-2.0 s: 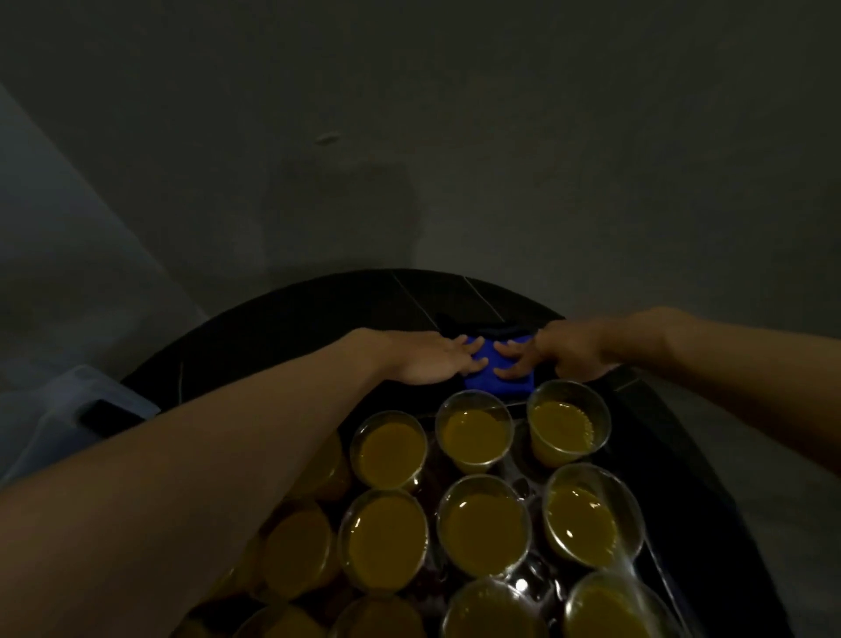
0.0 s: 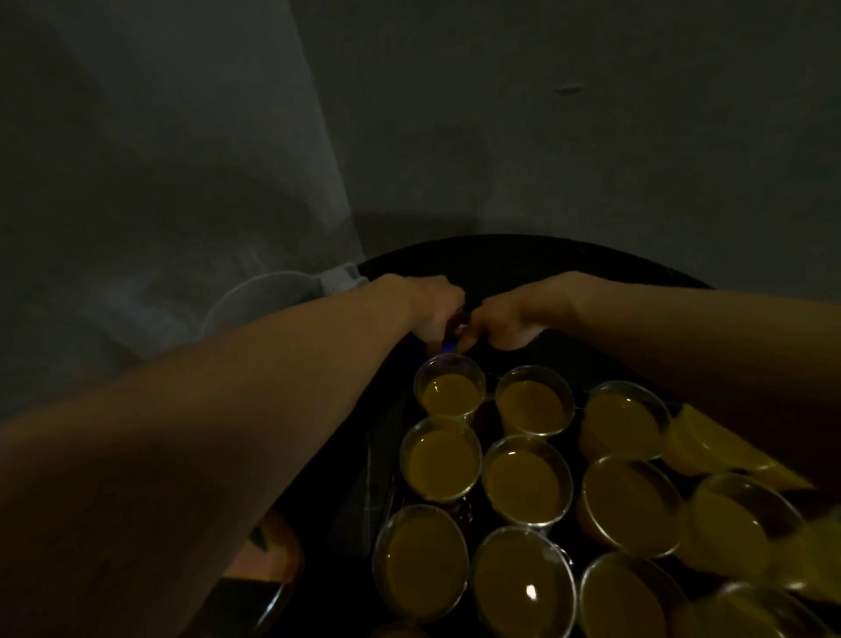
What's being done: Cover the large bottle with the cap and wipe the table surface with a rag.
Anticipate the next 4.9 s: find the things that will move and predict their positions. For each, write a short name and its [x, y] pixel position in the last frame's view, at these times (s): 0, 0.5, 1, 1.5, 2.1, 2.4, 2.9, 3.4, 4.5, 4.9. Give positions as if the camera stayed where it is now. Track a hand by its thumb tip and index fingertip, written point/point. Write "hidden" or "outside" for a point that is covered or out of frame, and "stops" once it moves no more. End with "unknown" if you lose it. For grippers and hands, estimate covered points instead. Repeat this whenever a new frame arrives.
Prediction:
blue rag: [451, 341] [446, 341] [452, 303] [445, 262] outside outside outside outside outside outside
left hand: [437, 350]/[444, 327] [441, 338]/[451, 323] [449, 280]/[452, 273] [435, 293]/[398, 228] outside outside outside outside outside/[256, 631] outside
right hand: [495, 347]/[459, 358] [488, 333]/[446, 344] [462, 327]/[456, 281] [479, 212]/[435, 215] outside outside outside outside outside/[257, 637] outside

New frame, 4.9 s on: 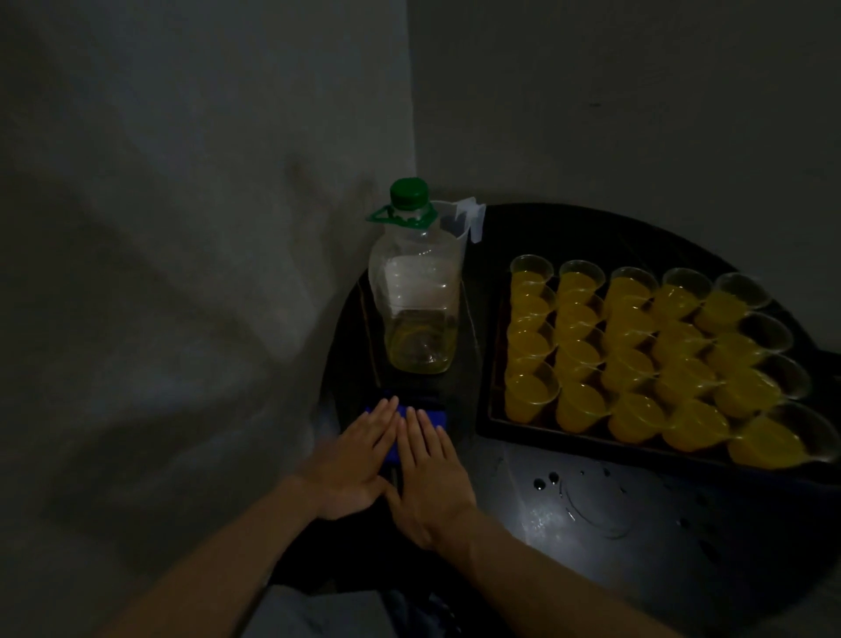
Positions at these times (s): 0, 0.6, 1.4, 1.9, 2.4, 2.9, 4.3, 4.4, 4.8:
blue rag: [405, 429] [484, 482] [724, 524] [804, 576] [621, 552] [433, 489] [506, 506] [465, 476] [408, 409]
left hand: [391, 477]/[401, 409] [477, 533]/[472, 458] [743, 595]/[715, 499] outside/[808, 549] outside/[624, 531] [452, 609]/[415, 490] [498, 631]/[495, 489] [460, 602]/[457, 464] [403, 519]/[409, 391]
right hand: [380, 475]/[401, 414] [466, 548]/[477, 501] [711, 580]/[715, 518] [789, 617]/[791, 570] [578, 631]/[612, 556] [400, 576]/[427, 477] [451, 602]/[500, 506] [415, 569]/[458, 494] [373, 460]/[404, 396]

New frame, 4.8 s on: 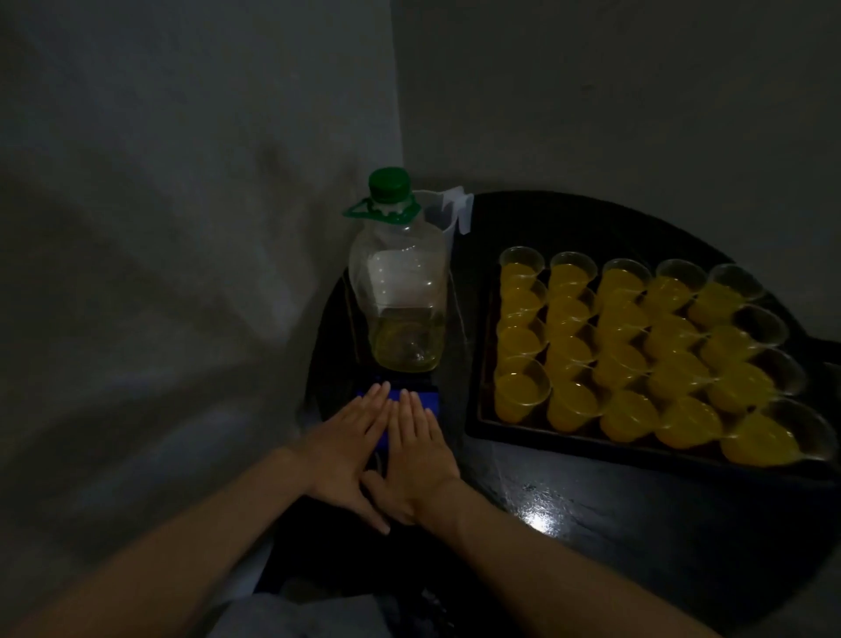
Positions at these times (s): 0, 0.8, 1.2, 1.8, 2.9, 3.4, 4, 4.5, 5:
blue rag: [398, 412] [432, 425] stops
black tray of juice cups: [628, 359] [628, 359] [628, 359] [628, 359] [629, 356] [620, 358] [622, 358] [636, 355] [643, 343]
left hand: [394, 526]/[399, 393] [460, 422]/[462, 330] [617, 356]/[589, 276] [516, 304]/[490, 289] [493, 346]/[484, 353] [477, 361]/[485, 359] [470, 358]/[481, 358] [484, 349]/[503, 349] [491, 338]/[512, 338]
right hand: [362, 465]/[394, 397] [450, 420]/[464, 340] [698, 342]/[736, 252] [840, 357]/outside [762, 378]/[774, 393] [759, 389]/[767, 377] [757, 386]/[770, 388] [763, 387]/[776, 389] [769, 373]/[783, 379]

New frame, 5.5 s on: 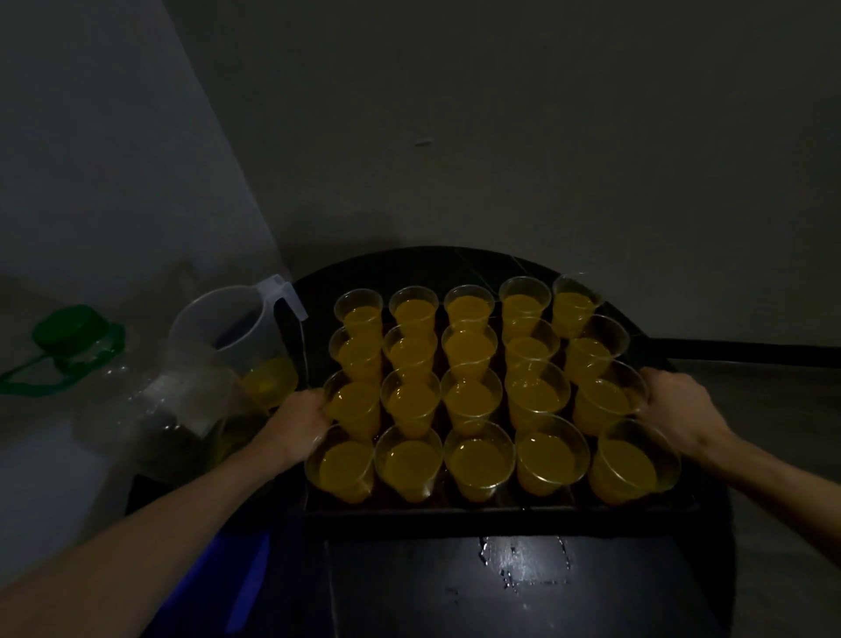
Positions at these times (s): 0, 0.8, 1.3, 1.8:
black tray of juice cups: [476, 396] [470, 321] [464, 315] [461, 313]
left hand: [325, 413]/[328, 420] [347, 341]/[354, 339] [350, 333]/[356, 331] [354, 323]/[353, 331]
right hand: [622, 396]/[633, 403] [588, 310]/[599, 322] [579, 310]/[588, 320] [570, 307]/[581, 317]

